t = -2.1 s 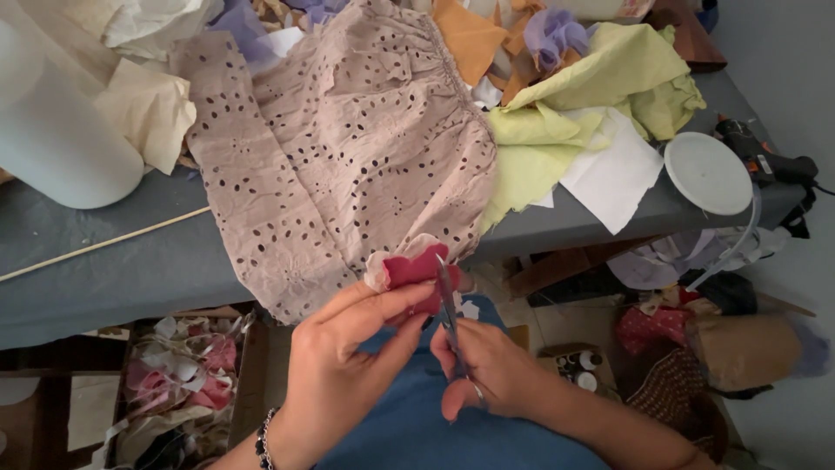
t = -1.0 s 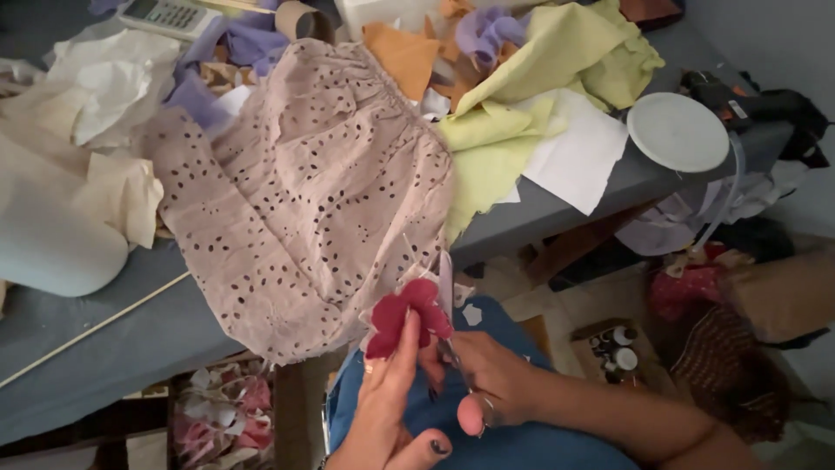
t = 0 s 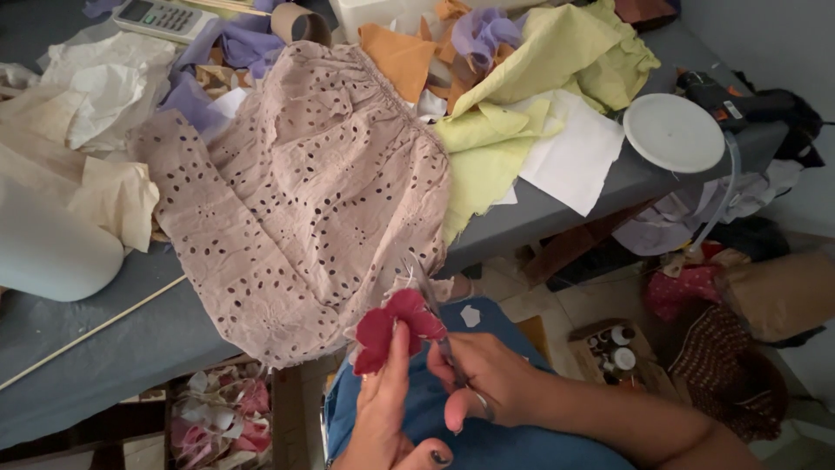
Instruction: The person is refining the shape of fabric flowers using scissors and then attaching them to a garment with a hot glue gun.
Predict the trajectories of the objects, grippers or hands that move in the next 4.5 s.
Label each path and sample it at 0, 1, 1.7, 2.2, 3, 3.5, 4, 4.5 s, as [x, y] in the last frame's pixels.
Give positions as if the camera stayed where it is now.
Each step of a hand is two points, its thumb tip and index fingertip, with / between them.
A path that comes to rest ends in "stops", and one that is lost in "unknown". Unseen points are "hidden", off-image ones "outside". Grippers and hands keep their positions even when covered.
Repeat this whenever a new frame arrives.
metal scissors: [441, 333] [444, 336] [453, 345] [451, 339] [439, 341] [440, 345] [441, 349] [437, 341]
dark red flower template: [395, 326] [389, 337] [390, 347] [373, 346] [368, 338] [368, 324] [378, 316] [372, 310]
pale pink eyelet fabric flower: [390, 312] [375, 328] [378, 334] [361, 333] [357, 323] [358, 303] [377, 292] [373, 283]
left hand: [447, 437]/[399, 324] [406, 440]/[398, 340] [392, 423]/[402, 347] [383, 404]/[387, 347] [376, 360]/[377, 350] [400, 353]/[378, 342] [397, 335]/[389, 340] [396, 333]/[383, 330]
right hand: [459, 411]/[448, 380] [457, 420]/[455, 379] [465, 437]/[424, 355] [455, 430]/[464, 384] [453, 438]/[455, 387] [451, 439]/[448, 386] [456, 437]/[439, 383] [454, 438]/[453, 386]

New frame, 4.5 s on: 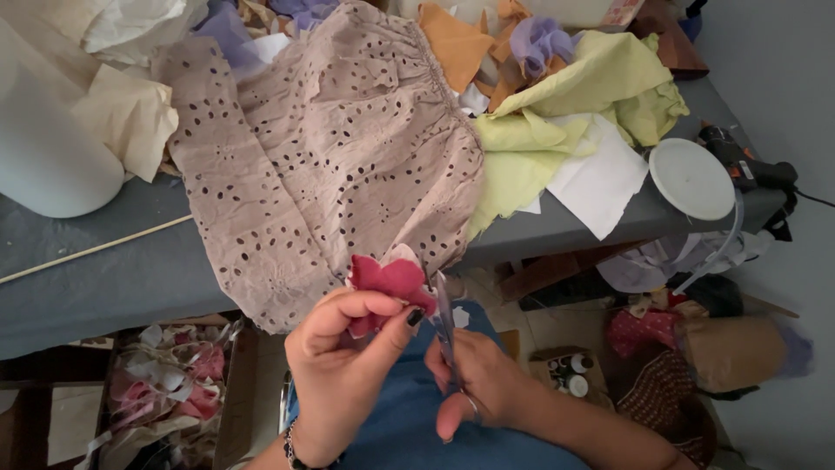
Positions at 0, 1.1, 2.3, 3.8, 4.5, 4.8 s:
dark red flower template: [390, 287] [397, 292] [407, 289] [411, 300] [436, 311] [433, 309]
pale pink eyelet fabric flower: [397, 260] [403, 264] [390, 266] [398, 276] [423, 288] [418, 285]
left hand: [410, 315]/[398, 309] [412, 320]/[405, 316] [412, 323]/[420, 309] [411, 338]/[420, 309] [458, 410]/[433, 307] [440, 419]/[430, 309]
right hand: [453, 429]/[448, 380] [454, 428]/[440, 379] [457, 429]/[437, 378] [470, 432]/[431, 380] [479, 411]/[446, 379] [470, 410]/[449, 380]

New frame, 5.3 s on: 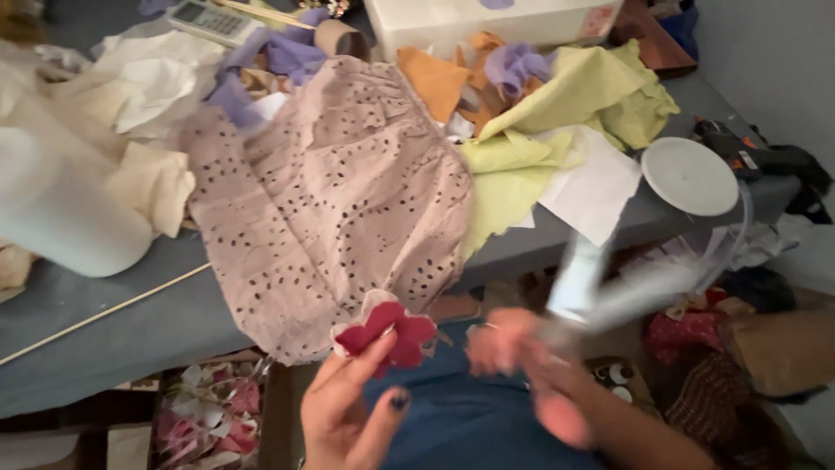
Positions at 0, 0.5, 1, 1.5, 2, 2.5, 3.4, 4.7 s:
metal scissors: [568, 320] hidden hidden hidden outside [452, 18] outside outside
dark red flower template: [389, 336] [321, 317] [245, 331] [347, 231] [375, 40] [393, 82] [398, 64] [415, 94]
pale pink eyelet fabric flower: [378, 312] [316, 294] [242, 305] [330, 212] [351, 22] [374, 63] [363, 68] [399, 64]
left hand: [401, 392]/[390, 335] [339, 342]/[338, 316] [265, 349]/[265, 322] [351, 254]/[359, 217] [370, 68]/outside [390, 105]/[387, 36] [339, 53]/[353, 7] [371, 82]/[350, 15]
right hand: [567, 423]/[517, 375] outside/[773, 399] outside/[813, 339] outside/[788, 365] [405, 30]/[439, 15] [392, 76]/[426, 49] [426, 47]/[449, 38] [417, 42]/[445, 27]

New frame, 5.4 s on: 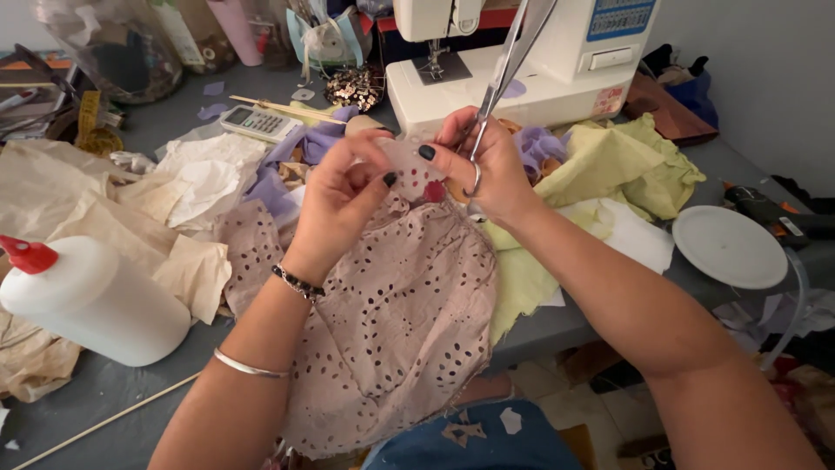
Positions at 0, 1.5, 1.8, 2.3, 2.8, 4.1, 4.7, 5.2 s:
metal scissors: [492, 98] [462, 105] [409, 163] [389, 175] [388, 166] [388, 167] [401, 153] [385, 173]
dark red flower template: [431, 191] [402, 187] [380, 178] [401, 182] stops
pale pink eyelet fabric flower: [407, 167] [376, 128] [317, 91] [352, 116] [347, 102] [351, 114] [367, 121] [351, 141]
left hand: [393, 180]/[384, 166] [375, 163]/[370, 116] [329, 134]/[306, 78] [359, 153]/[341, 101] [355, 150]/[334, 99] [356, 156]/[340, 100] [377, 166]/[375, 150] [345, 139]/[313, 106]
right hand: [423, 151]/[446, 137] [416, 162]/[421, 145] [401, 216]/[398, 193] [384, 235]/[399, 221] [386, 228]/[404, 217] [385, 228]/[408, 225] [399, 218]/[417, 212] [392, 243]/[411, 226]

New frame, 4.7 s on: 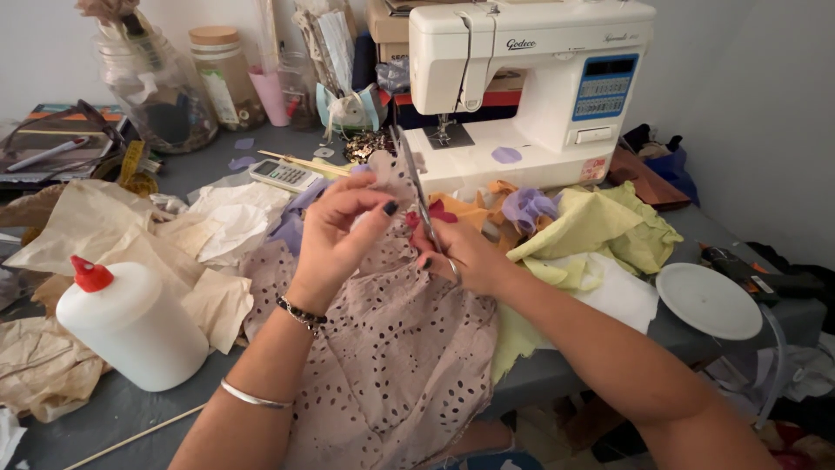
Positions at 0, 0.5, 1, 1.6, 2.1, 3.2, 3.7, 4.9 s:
metal scissors: [421, 202] [408, 218] [410, 220] [405, 223] [407, 220] [430, 216] [419, 260] [419, 260]
pale pink eyelet fabric flower: [393, 176] [378, 192] [390, 207] [378, 206] [384, 207] [382, 225] [395, 236] [411, 232]
left hand: [399, 213]/[397, 200] [374, 190]/[349, 163] [397, 196]/[380, 181] [378, 190]/[375, 189] [390, 198]/[386, 198] [382, 198]/[386, 190] [411, 236]/[394, 218] [395, 234]/[380, 220]
right hand: [413, 260]/[429, 256] [407, 281]/[423, 268] [410, 286]/[421, 271] [398, 283]/[422, 271] [405, 289]/[420, 271] [446, 268]/[449, 218] [448, 227]/[439, 234] [423, 218]/[415, 214]

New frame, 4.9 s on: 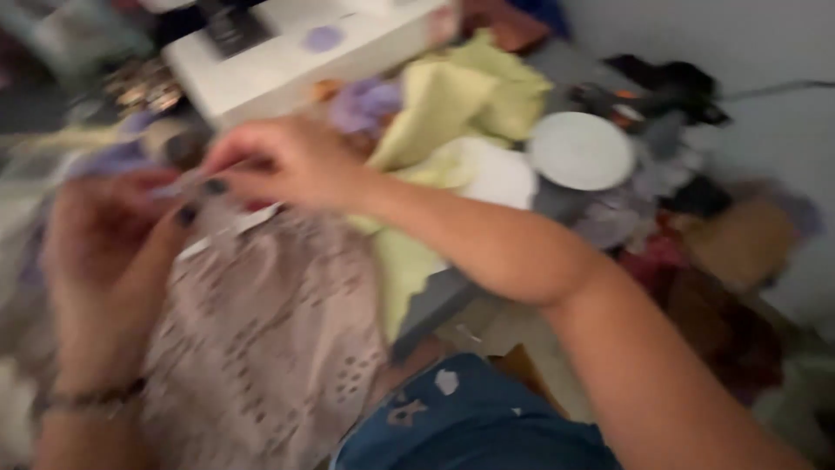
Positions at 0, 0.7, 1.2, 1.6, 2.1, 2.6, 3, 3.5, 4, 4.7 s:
pale pink eyelet fabric flower: [209, 202] [188, 201] [157, 190] outside outside outside outside [223, 365] hidden hidden
long wooden skewer: outside outside outside outside outside outside [409, 448] [436, 367] [369, 441] outside
left hand: [186, 214]/[146, 207] [173, 198]/[174, 167] [137, 185]/[143, 166] outside outside outside outside [241, 366]/[228, 310] [349, 440]/[351, 405] outside
right hand: [213, 179]/[206, 174] [207, 200]/[182, 201] [244, 73]/[240, 76] [236, 181]/[232, 174] outside outside [438, 437]/[432, 434] [478, 409]/[462, 401] [448, 430]/[431, 433] [462, 399]/[451, 402]

